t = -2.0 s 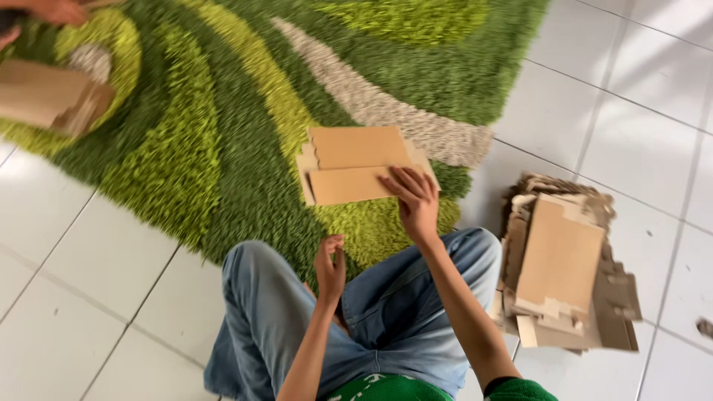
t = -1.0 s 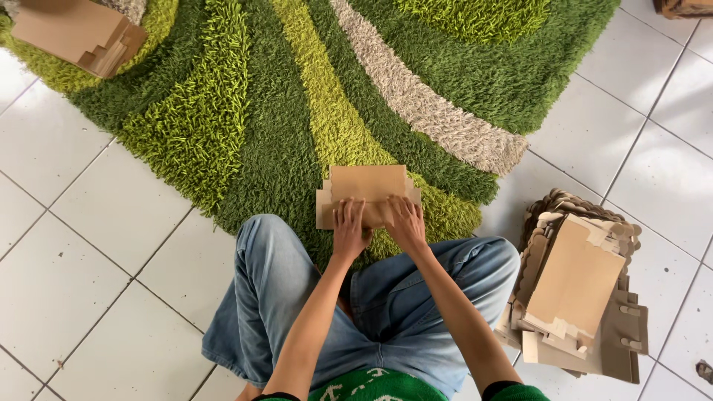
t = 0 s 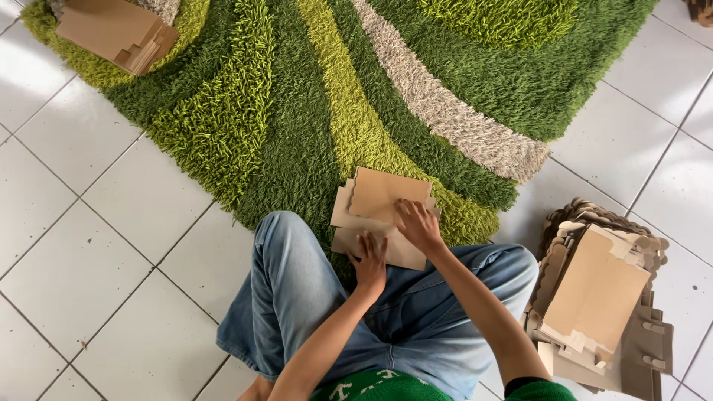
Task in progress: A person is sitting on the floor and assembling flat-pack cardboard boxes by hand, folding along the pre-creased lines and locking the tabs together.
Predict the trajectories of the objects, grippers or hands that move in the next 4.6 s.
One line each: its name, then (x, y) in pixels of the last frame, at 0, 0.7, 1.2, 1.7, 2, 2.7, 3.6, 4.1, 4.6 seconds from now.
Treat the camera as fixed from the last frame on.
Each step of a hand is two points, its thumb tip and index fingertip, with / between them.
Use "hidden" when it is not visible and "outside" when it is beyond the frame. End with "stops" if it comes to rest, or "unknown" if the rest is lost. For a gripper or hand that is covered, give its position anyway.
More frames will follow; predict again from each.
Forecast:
brown cardboard box blank with scalloped edge: (383, 214) (386, 207) (385, 195) (386, 196) (387, 195) (391, 196) (399, 177) (396, 176) (394, 181)
left hand: (389, 254)/(378, 235) (375, 266)/(386, 234) (374, 266)/(388, 234) (376, 256)/(387, 226) (379, 261)/(389, 232) (393, 216)/(398, 218) (413, 173)/(408, 174) (399, 185)/(411, 159) (382, 215)/(387, 193)
right hand: (398, 225)/(395, 205) (418, 161)/(416, 157) (402, 182)/(407, 165) (410, 219)/(404, 196) (399, 213)/(397, 201) (401, 200)/(400, 202) (400, 207)/(402, 187) (395, 214)/(395, 198) (396, 218)/(388, 196)

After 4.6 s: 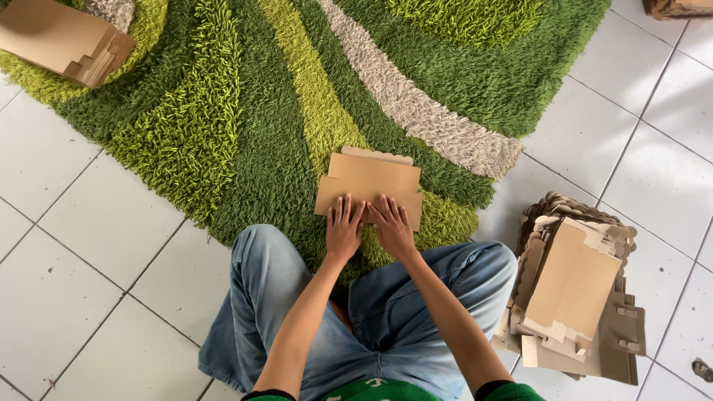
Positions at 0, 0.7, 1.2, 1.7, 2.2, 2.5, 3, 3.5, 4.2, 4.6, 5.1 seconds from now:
left hand: (362, 222)/(365, 200) (365, 229)/(353, 206) (368, 231)/(349, 201) (363, 231)/(335, 200) (340, 232)/(302, 203) (340, 230)/(335, 200) (358, 251)/(361, 217) (367, 243)/(359, 217) stops
right hand: (376, 225)/(366, 203) (372, 231)/(379, 205) (367, 229)/(383, 197) (372, 229)/(391, 193) (393, 227)/(418, 191) (398, 225)/(417, 195) (371, 246)/(365, 226) (398, 247)/(376, 228) (400, 249)/(394, 225) (380, 248)/(370, 229) (413, 242)/(393, 227)

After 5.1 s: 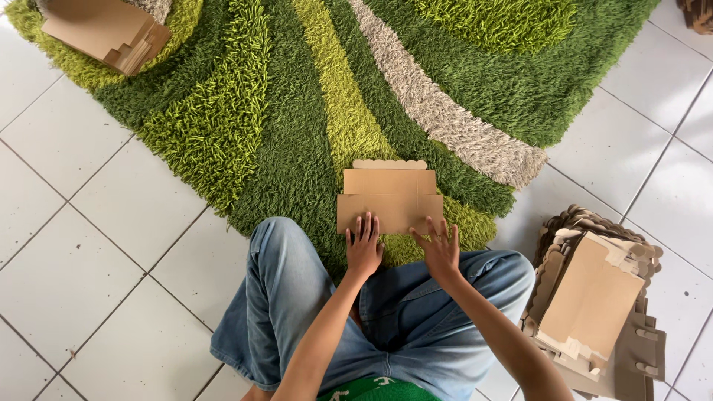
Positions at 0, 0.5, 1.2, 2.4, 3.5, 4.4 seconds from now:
left hand: (382, 244)/(377, 216) (383, 243)/(378, 216) (385, 241)/(378, 217) (384, 243)/(378, 218) (390, 233)/(360, 199) (357, 230)/(323, 192)
right hand: (429, 245)/(409, 229) (419, 245)/(417, 225) (403, 248)/(391, 235) (405, 247)/(398, 233) (406, 233)/(413, 215) (406, 235)/(412, 217)

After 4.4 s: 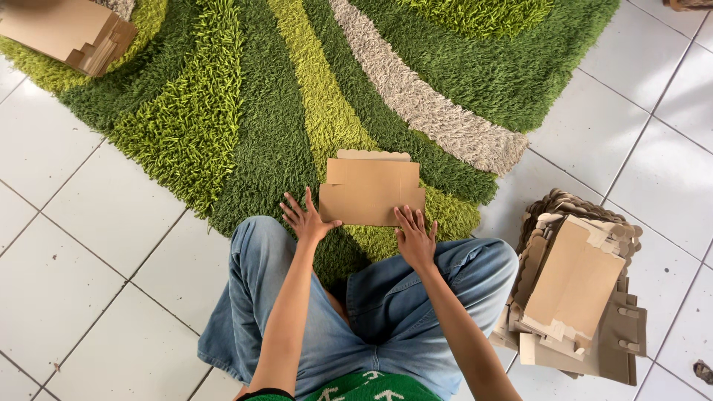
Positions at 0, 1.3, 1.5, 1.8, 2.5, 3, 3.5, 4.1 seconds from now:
brown cardboard box blank with scalloped edge: (372, 189) (373, 192) (373, 198) (378, 189) (385, 198) (370, 187) stops
left hand: (342, 223)/(305, 187) (329, 214)/(317, 203) (330, 214)/(318, 206) (327, 211)/(325, 207) (327, 217)/(329, 221) (330, 229)/(337, 213) (333, 200)/(321, 206) (333, 206)/(314, 203)
right hand: (391, 227)/(396, 207) (419, 214)/(427, 203) (424, 212)/(434, 201) (424, 205)/(428, 200) (442, 212)/(450, 206) (420, 210)/(421, 204) (412, 193)/(423, 189) (353, 211)/(353, 187)

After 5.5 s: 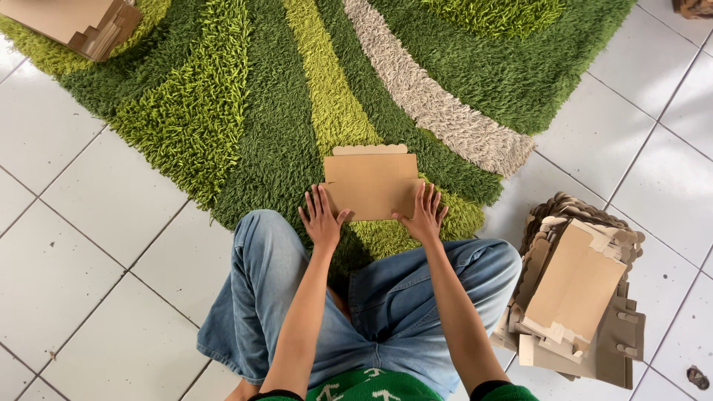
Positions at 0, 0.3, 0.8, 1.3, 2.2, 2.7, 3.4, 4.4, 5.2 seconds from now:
brown cardboard box blank with scalloped edge: (371, 184) (373, 182) (376, 183) (382, 136) (371, 162) (366, 179) (366, 179) (367, 181) (375, 186)
left hand: (349, 208)/(321, 186) (333, 188)/(319, 174) (338, 170)/(330, 177) (325, 154)/(330, 151) (347, 226)/(358, 212) (351, 223)/(350, 211) (356, 221)/(341, 203) (365, 228)/(365, 206) (353, 220)/(348, 221)
right hand: (388, 213)/(423, 181) (427, 196)/(432, 177) (413, 170)/(420, 167) (455, 151)/(454, 151) (385, 228)/(378, 215) (389, 223)/(391, 203) (370, 227)/(375, 204) (377, 226)/(385, 205) (392, 228)/(390, 235)

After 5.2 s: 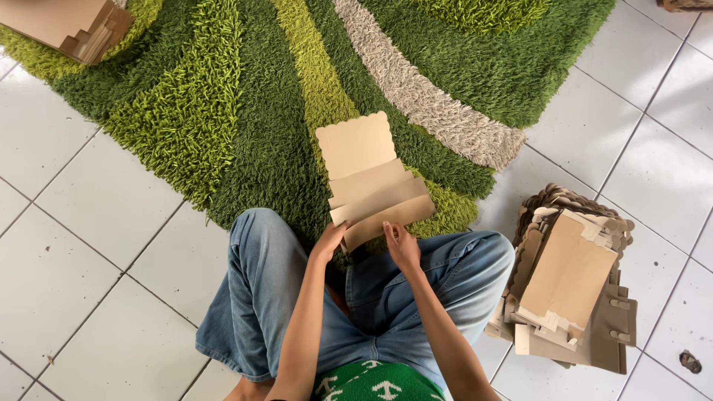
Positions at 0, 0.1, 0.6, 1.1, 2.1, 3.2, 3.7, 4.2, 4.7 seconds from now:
brown cardboard box blank with scalloped edge: (370, 183) (366, 173) (347, 176) (350, 187) (332, 183) stops
left hand: (349, 217)/(344, 218) (347, 214)/(346, 212) (342, 211)/(334, 212) (334, 217)/(318, 223) (299, 211)/(297, 211) (378, 217)/(375, 216) (381, 207)/(370, 206) (376, 205)/(369, 204) (375, 204)/(370, 206)
right hand: (387, 223)/(386, 230) (383, 218)/(391, 218) (382, 206)/(380, 191) (388, 219)/(387, 205) (385, 230)/(389, 211) (393, 217)/(391, 215) (399, 207)/(408, 203) (377, 212)/(404, 201) (388, 215)/(406, 197)

